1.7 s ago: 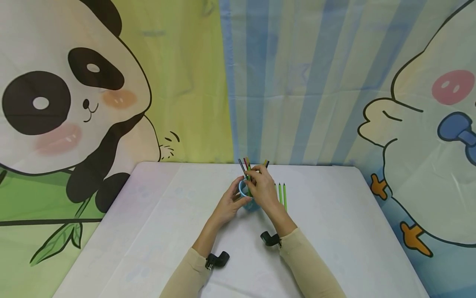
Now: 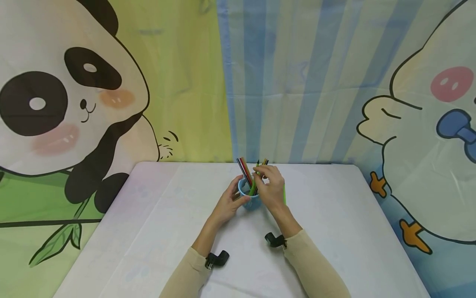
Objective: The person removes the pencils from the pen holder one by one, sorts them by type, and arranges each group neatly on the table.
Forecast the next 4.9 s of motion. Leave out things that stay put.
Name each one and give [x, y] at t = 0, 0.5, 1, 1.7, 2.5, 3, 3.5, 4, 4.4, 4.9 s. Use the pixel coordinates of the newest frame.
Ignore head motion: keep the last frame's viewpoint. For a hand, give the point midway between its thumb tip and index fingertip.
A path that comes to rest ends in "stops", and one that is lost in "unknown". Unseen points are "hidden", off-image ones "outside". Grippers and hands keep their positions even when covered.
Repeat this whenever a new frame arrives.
green pencil: [255, 180] [261, 173] [273, 171] [283, 176] [289, 193] [290, 199] [291, 202] stops
right hand: [252, 171] [263, 165] [275, 160] [283, 165] [285, 178] [286, 183] [287, 187] stops

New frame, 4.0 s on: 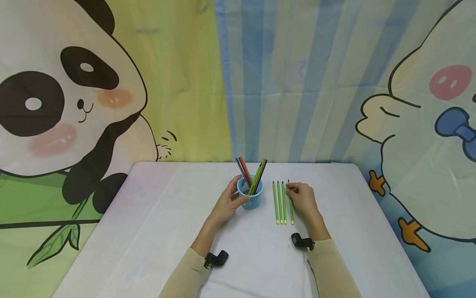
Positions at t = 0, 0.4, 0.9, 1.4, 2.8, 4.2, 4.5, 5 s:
right hand: [285, 188] [285, 188] [284, 189] [285, 189] [277, 173] [253, 175] [252, 173] [251, 171]

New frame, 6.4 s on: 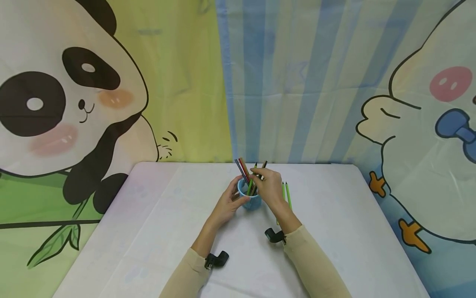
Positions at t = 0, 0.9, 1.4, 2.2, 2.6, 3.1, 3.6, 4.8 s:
green pencil: [252, 180] [256, 176] [258, 175] [268, 174] [277, 170] [292, 175] [295, 185] [299, 199]
right hand: [248, 172] [254, 166] [258, 165] [271, 163] [282, 159] [294, 161] [294, 169] [294, 184]

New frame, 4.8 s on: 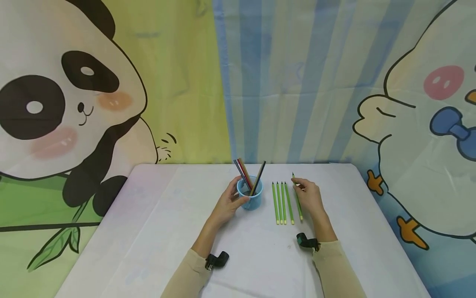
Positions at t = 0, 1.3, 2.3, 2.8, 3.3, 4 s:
left hand: [243, 188] [243, 188] [243, 187] [243, 187] [236, 181] [233, 171]
right hand: [292, 183] [288, 191] [262, 185] [256, 188] [254, 188] [250, 188]

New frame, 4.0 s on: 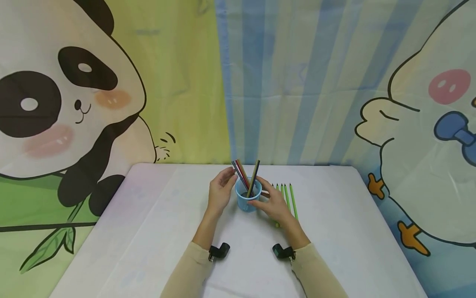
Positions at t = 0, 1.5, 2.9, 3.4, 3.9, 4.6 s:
dark blue pen refill: [240, 176] [229, 169] [215, 198] [221, 204] stops
left hand: [233, 173] [223, 161] [216, 182] [224, 189] [227, 191] [228, 193]

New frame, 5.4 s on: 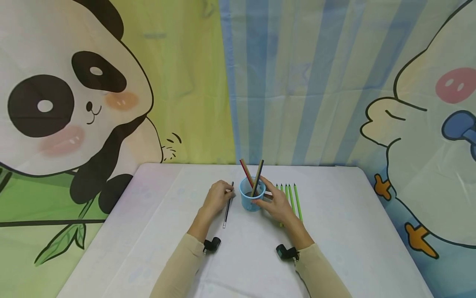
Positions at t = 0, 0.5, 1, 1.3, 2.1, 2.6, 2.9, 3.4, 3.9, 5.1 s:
red pen refill: [248, 175] [248, 175] [248, 175] [248, 175] [246, 176] [243, 175] [240, 171] [228, 168] [214, 167] [213, 201]
left hand: [231, 191] [228, 173] [237, 168] [241, 169] [245, 170] [241, 166] [235, 161] [222, 157] [208, 155] [217, 185]

